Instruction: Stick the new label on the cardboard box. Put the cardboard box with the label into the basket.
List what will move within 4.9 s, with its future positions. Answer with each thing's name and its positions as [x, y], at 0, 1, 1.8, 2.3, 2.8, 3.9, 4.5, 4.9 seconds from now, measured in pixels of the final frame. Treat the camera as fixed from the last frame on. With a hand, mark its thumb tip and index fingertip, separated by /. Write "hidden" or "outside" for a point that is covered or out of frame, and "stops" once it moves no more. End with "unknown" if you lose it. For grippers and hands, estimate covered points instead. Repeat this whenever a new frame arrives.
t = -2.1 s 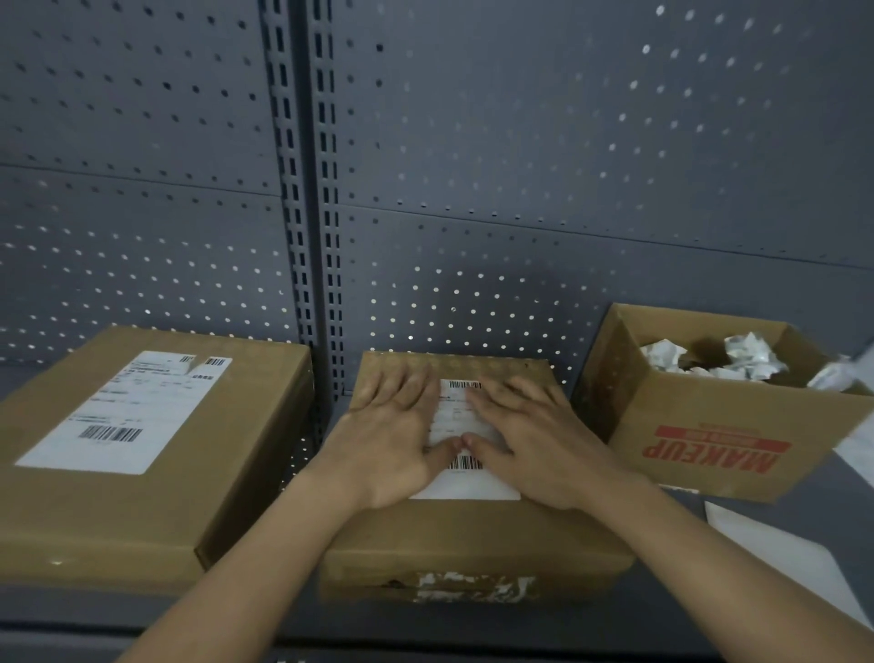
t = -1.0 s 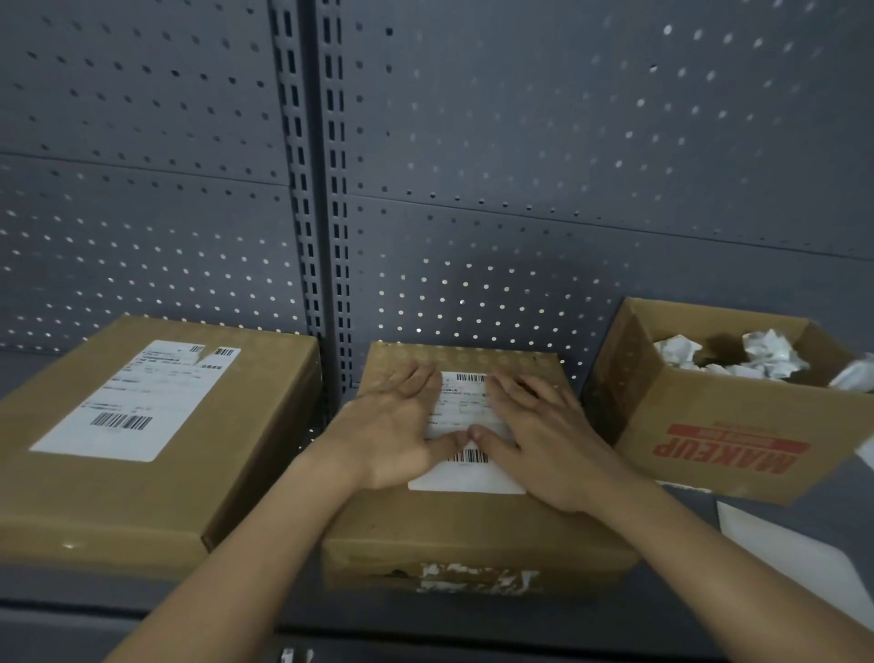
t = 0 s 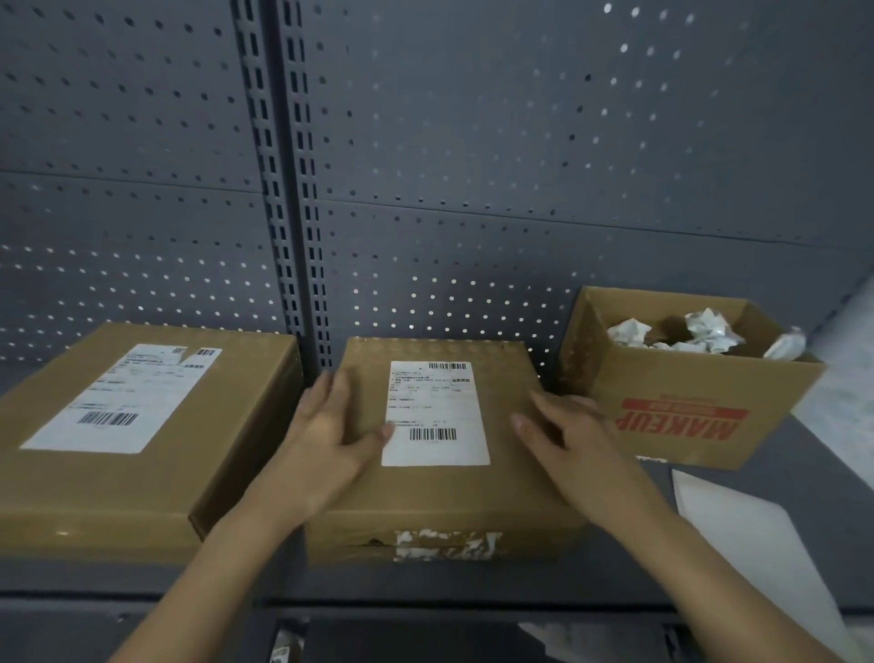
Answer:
cardboard box with scuffed front edge: [441, 444] [438, 567] outside outside outside outside hidden hidden
left hand: [399, 414]/[354, 356] [334, 503]/[343, 466] outside outside outside outside [405, 508]/[405, 452] [62, 423]/[61, 389]
right hand: [516, 414]/[524, 382] [597, 613]/[574, 599] unknown

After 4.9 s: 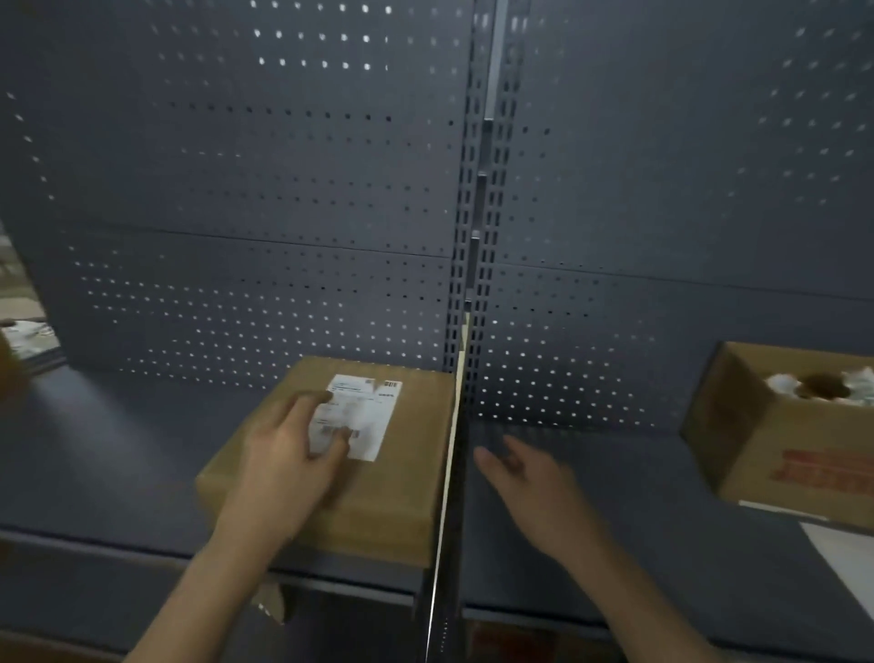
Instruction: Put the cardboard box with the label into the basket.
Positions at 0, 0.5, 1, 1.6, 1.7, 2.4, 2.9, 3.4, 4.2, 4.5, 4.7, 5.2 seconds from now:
taped brown cardboard box: [344, 451] [365, 455] [552, 478] [582, 484] stops
left hand: [346, 430]/[330, 404] [332, 425]/[293, 425] [494, 453]/[457, 421] [523, 444]/[491, 415] [526, 425]/[500, 400] [541, 414]/[528, 403] [544, 413]/[530, 402] [544, 412]/[531, 398] stops
right hand: [479, 445]/[501, 427] [432, 432]/[437, 432] [616, 438]/[609, 437] [655, 435]/[663, 451] [644, 414]/[643, 423] [602, 409]/[599, 410] [604, 413]/[593, 414] [606, 413]/[598, 414] [597, 403]/[593, 405] [578, 406]/[577, 408] [577, 402]/[582, 410] [582, 396]/[585, 404]

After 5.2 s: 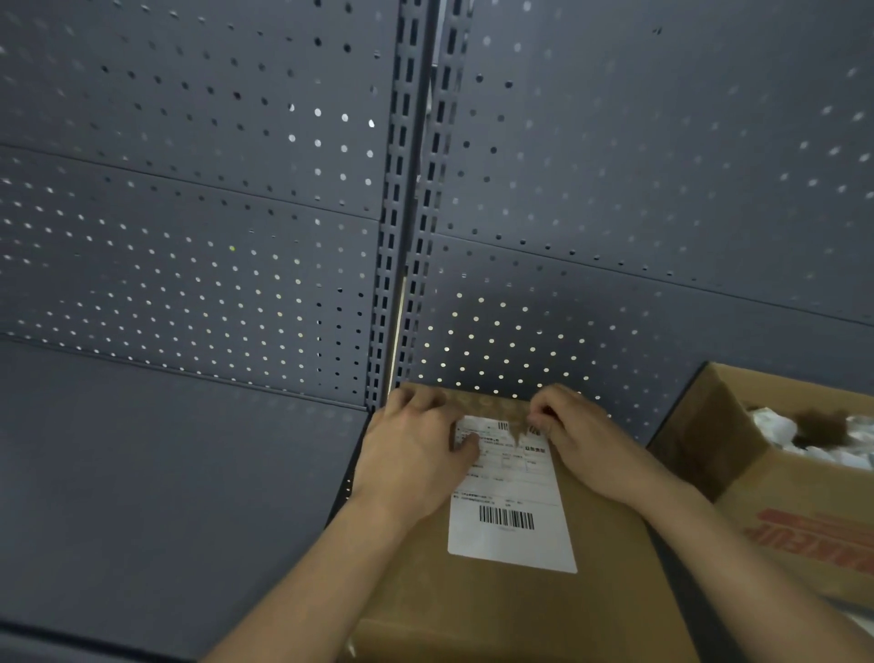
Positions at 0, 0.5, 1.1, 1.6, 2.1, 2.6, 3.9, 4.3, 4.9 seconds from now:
right hand: [528, 413]/[530, 424] [539, 424]/[537, 435] [550, 427]/[571, 441] [551, 439]/[547, 446] [549, 438]/[556, 454] [548, 445]/[550, 465] [525, 467]/[551, 470] [535, 461]/[550, 472] [547, 476]/[544, 472]

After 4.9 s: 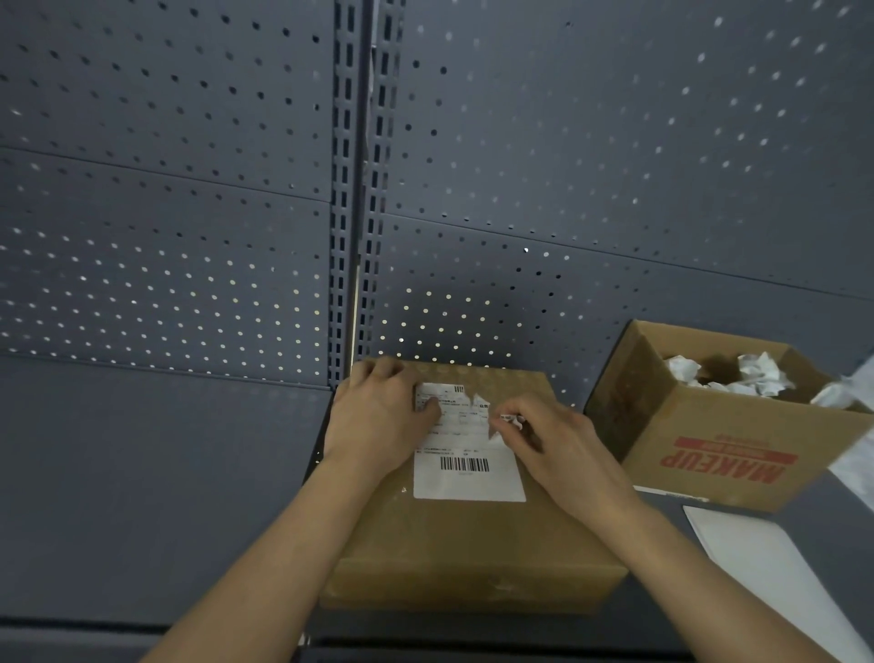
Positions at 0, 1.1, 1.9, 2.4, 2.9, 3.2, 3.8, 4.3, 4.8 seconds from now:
torn white shipping label: [463, 444] [462, 447] [463, 447] [460, 448] [459, 448] [459, 447] [457, 445] [454, 442] [439, 439]
left hand: [434, 398]/[420, 377] [435, 399]/[423, 378] [433, 400]/[421, 379] [434, 400]/[421, 381] [439, 430]/[422, 399] [441, 428]/[426, 390] [439, 426]/[425, 390] [416, 438]/[403, 392] [414, 432]/[401, 387]
right hand: [496, 424]/[495, 424] [548, 435]/[527, 416] [590, 446]/[554, 428] [530, 498]/[511, 471] [521, 500]/[504, 496] [519, 494]/[511, 495] [512, 475]/[486, 451] [503, 478]/[489, 479] [459, 437]/[464, 456]

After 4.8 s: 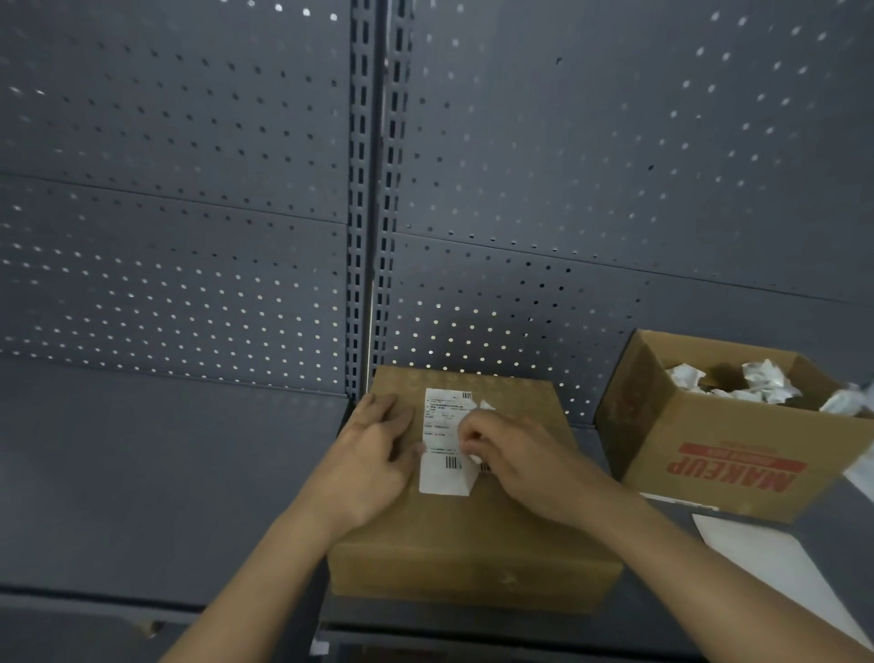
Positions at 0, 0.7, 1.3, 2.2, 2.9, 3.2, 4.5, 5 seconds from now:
torn white shipping label: [445, 440] [452, 441] [444, 436] [439, 432] [439, 432] [442, 425] [453, 426] [449, 415]
left hand: [423, 434]/[411, 392] [418, 434]/[407, 394] [417, 434]/[410, 394] [416, 433]/[411, 393] [399, 429]/[414, 395] stops
right hand: [464, 438]/[468, 455] [486, 493]/[459, 478] [458, 446]/[466, 458] [440, 455]/[444, 463] [438, 415]/[441, 429] [446, 400]/[449, 415] [430, 447]/[426, 422] [458, 394]/[443, 404]

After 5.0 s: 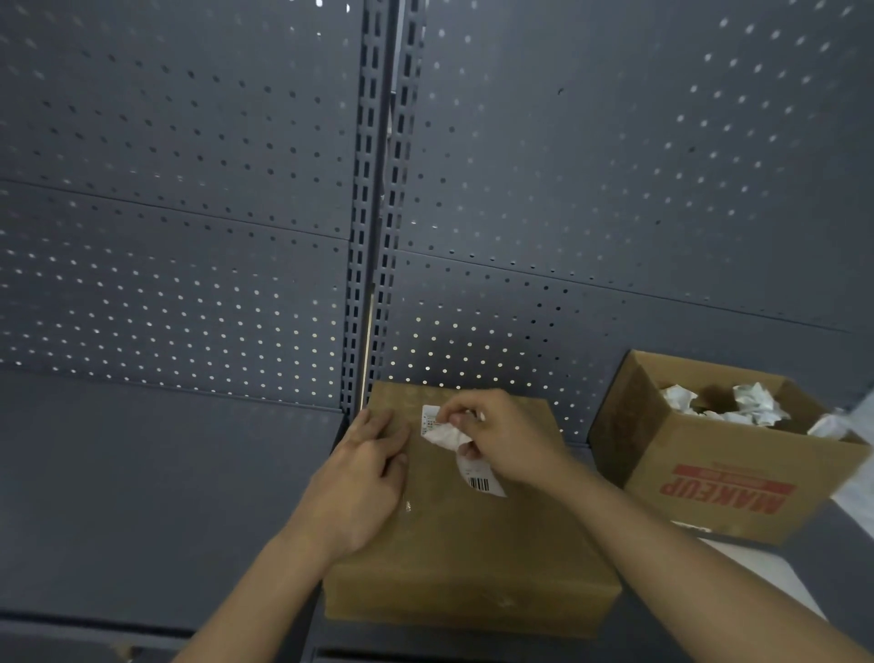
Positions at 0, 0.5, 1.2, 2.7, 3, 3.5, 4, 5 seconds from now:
torn white shipping label: [447, 433] [446, 424] [447, 420] [491, 404] [529, 405] [564, 412] [557, 415] hidden
left hand: [401, 446]/[407, 408] [404, 446]/[409, 410] [403, 444]/[409, 410] [403, 444]/[409, 412] [404, 444]/[410, 412] [410, 448]/[412, 414] [436, 427]/[426, 428] [434, 431]/[428, 417]
right hand: [456, 412]/[441, 422] [457, 397]/[446, 401] [440, 416]/[446, 418] [494, 390]/[493, 400] [504, 398]/[527, 397] [528, 439]/[543, 384] [527, 411]/[521, 405] [484, 412]/[480, 419]

